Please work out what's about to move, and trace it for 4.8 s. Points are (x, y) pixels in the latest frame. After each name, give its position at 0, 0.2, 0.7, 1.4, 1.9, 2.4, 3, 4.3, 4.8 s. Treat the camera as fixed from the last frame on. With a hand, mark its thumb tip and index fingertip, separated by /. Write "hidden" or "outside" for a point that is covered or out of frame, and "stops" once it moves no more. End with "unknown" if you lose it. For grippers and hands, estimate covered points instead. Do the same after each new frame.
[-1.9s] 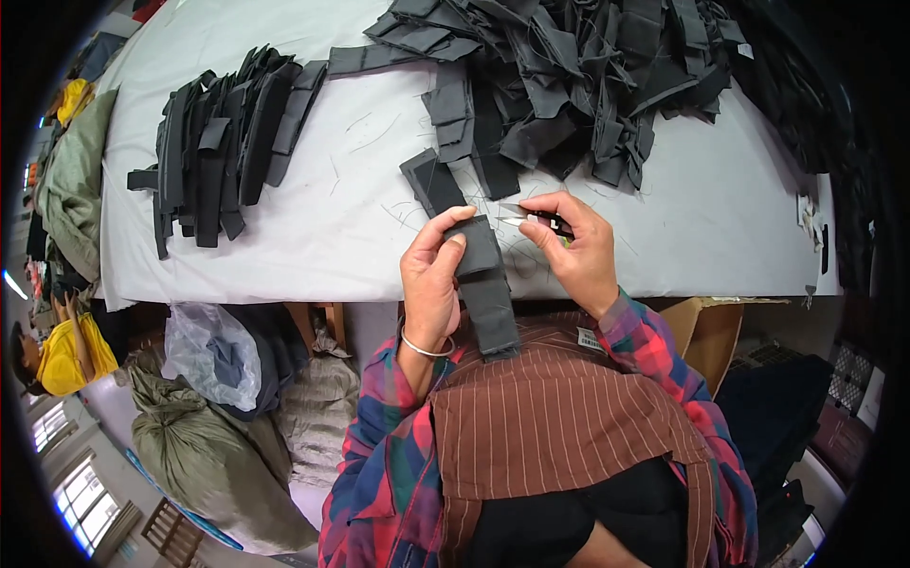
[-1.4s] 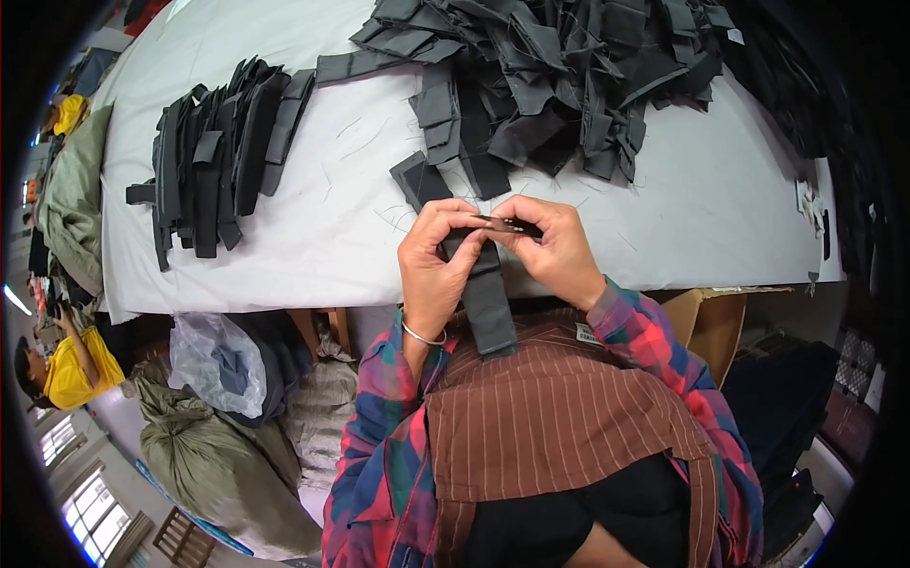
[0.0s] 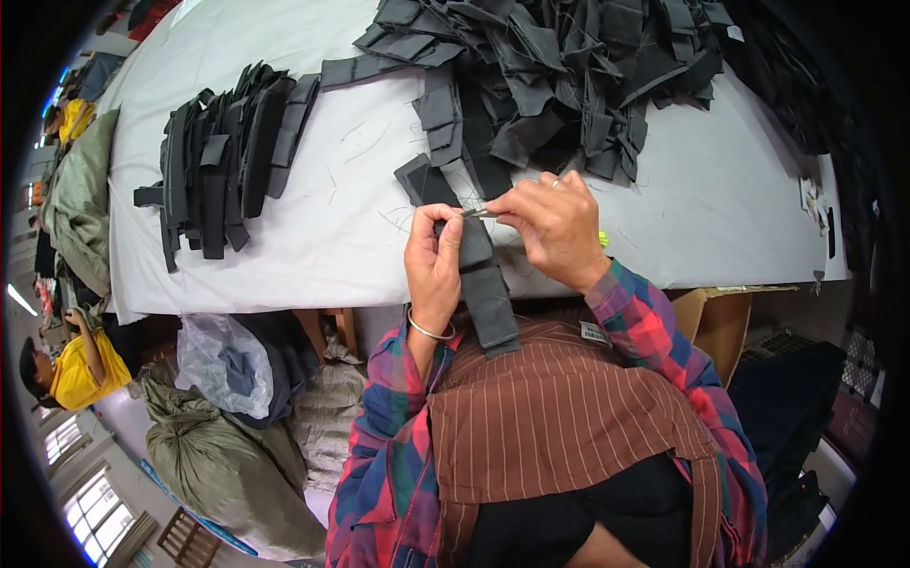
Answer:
dark grey fabric strip with loops: (483, 281) (483, 285) (495, 275) (470, 250) (443, 278) (432, 282) (431, 274) (450, 274) (448, 272)
black thread snips with neon cord: (486, 213) (506, 240) (547, 176) (511, 339) (488, 372) (495, 346) (520, 287) (485, 277) (485, 273)
left hand: (454, 217)/(453, 218) (436, 216)/(448, 213) (496, 269)/(485, 247) (423, 249)/(436, 219) (421, 261)/(425, 258) (406, 283)/(410, 271) (439, 298)/(413, 264) (481, 309)/(445, 263) (482, 311)/(446, 267)
right hand: (503, 219)/(498, 206) (493, 257)/(487, 232) (512, 208)/(519, 202) (536, 315)/(526, 317) (510, 351)/(507, 352) (518, 323)/(505, 327) (514, 296)/(505, 271) (489, 282)/(489, 275) (491, 282)/(493, 277)

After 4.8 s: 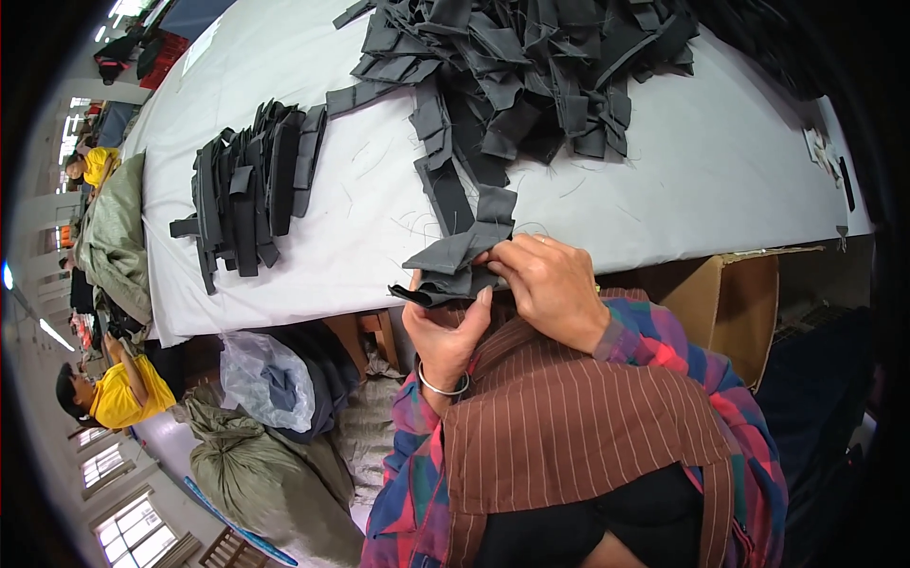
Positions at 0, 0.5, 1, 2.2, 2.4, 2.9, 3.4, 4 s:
dark grey fabric strip with loops: (452, 260) (432, 251) (474, 255) (490, 295) (496, 300) (492, 277) stops
black thread snips with neon cord: (488, 258) (497, 265) (510, 233) (550, 204) (542, 232) (535, 278) (512, 242) (508, 257)
left hand: (488, 293)/(450, 256) (469, 272)/(438, 241) (482, 266)/(434, 228) (490, 295)/(488, 238) (498, 288)/(502, 241) (484, 260)/(466, 224) (495, 272)/(474, 250) (500, 278)/(479, 225)
right hand: (495, 266)/(496, 261) (511, 264)/(505, 259) (515, 237)/(501, 219) (532, 222)/(531, 207) (526, 246)/(526, 229) (523, 284)/(506, 266) (516, 249)/(507, 234) (515, 259)/(509, 247)

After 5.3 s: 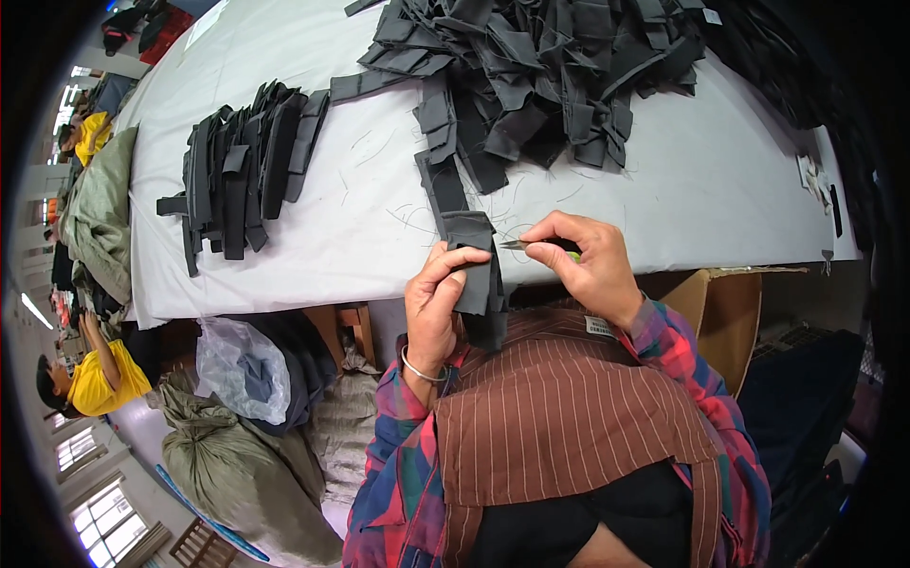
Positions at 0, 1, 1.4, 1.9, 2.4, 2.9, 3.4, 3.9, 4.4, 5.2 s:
dark grey fabric strip with loops: (478, 278) (483, 287) (496, 288) (495, 288) (486, 280) (487, 281) (490, 281) (505, 263) (491, 272) (504, 289)
black thread snips with neon cord: (533, 246) (526, 257) (523, 259) (525, 219) (533, 256) (528, 256) (525, 258) (559, 219) (520, 285) (531, 259)
left hand: (462, 278)/(478, 252) (448, 262)/(463, 228) (477, 274)/(479, 235) (486, 278)/(479, 234) (482, 276)/(470, 232) (483, 277)/(469, 232) (486, 276)/(468, 230) (506, 297)/(475, 226) (481, 253)/(490, 265) (493, 268)/(497, 277)
right hand: (530, 249)/(530, 242) (505, 268)/(508, 252) (511, 265)/(513, 258) (518, 233)/(518, 208) (529, 261)/(526, 251) (528, 259)/(526, 253) (528, 260)/(528, 249) (523, 222)/(525, 218) (527, 271)/(513, 263) (547, 264)/(536, 247)

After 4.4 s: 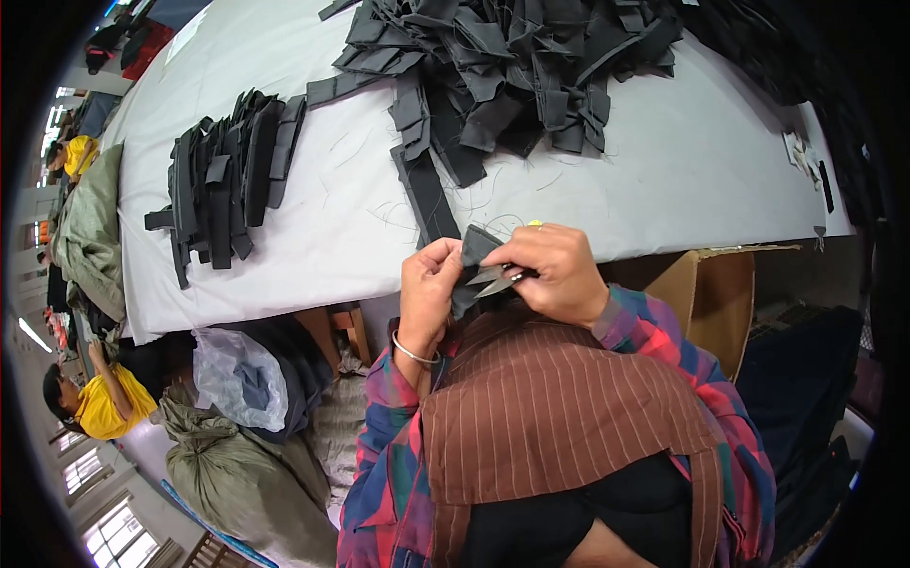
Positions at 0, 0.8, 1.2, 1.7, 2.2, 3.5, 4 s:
dark grey fabric strip with loops: (475, 264) (490, 281) (490, 283) (489, 282) (477, 272) (450, 231) (464, 236)
black thread snips with neon cord: (505, 275) (514, 248) (513, 251) (514, 238) (510, 245) (515, 264) (524, 263)
left hand: (464, 245)/(474, 257) (478, 260)/(482, 269) (478, 263)/(482, 272) (475, 262)/(478, 274) (459, 252)/(465, 265) (461, 270)/(437, 264) (466, 274)/(442, 267)
right hand: (511, 261)/(495, 254) (531, 252)/(519, 237) (527, 255)/(518, 240) (525, 248)/(521, 234) (523, 254)/(520, 236) (516, 272)/(517, 256) (521, 272)/(521, 259)

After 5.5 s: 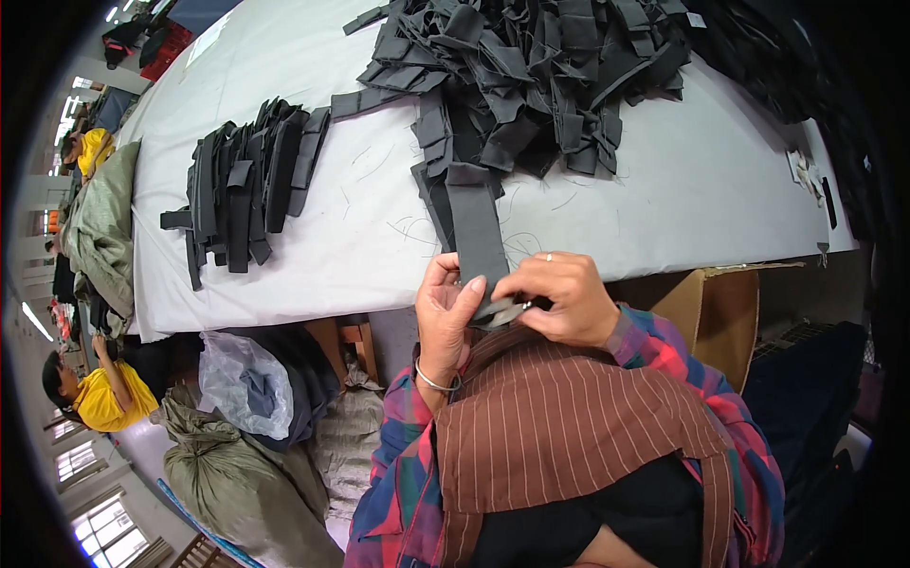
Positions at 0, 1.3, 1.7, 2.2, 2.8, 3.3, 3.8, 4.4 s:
dark grey fabric strip with loops: (476, 241) (481, 231) (501, 231) (461, 246) (463, 251) (465, 254) stops
black thread snips with neon cord: (512, 308) (530, 231) (532, 223) (518, 238) (532, 255) (507, 258) stops
left hand: (471, 276)/(468, 257) (492, 286)/(482, 268) (470, 255)/(443, 211) (470, 229)/(435, 207) (464, 235)/(450, 216) (466, 238)/(450, 216) stops
right hand: (519, 308)/(507, 295) (505, 253)/(511, 224) (515, 250)/(508, 200) (500, 263)/(483, 230) (527, 266)/(522, 248) (517, 263)/(512, 253) stops

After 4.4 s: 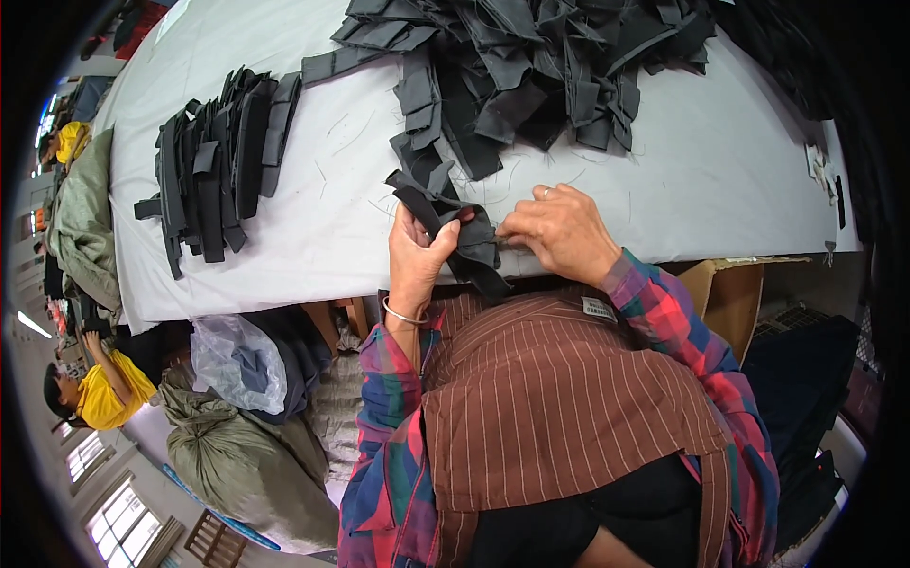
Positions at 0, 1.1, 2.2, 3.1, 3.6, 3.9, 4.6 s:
right hand: (512, 240)/(509, 233) (517, 233)/(504, 233) (499, 238)/(480, 230) (493, 244)/(472, 238) (495, 242)/(475, 237) (494, 243)/(476, 239) (505, 267)/(500, 227)

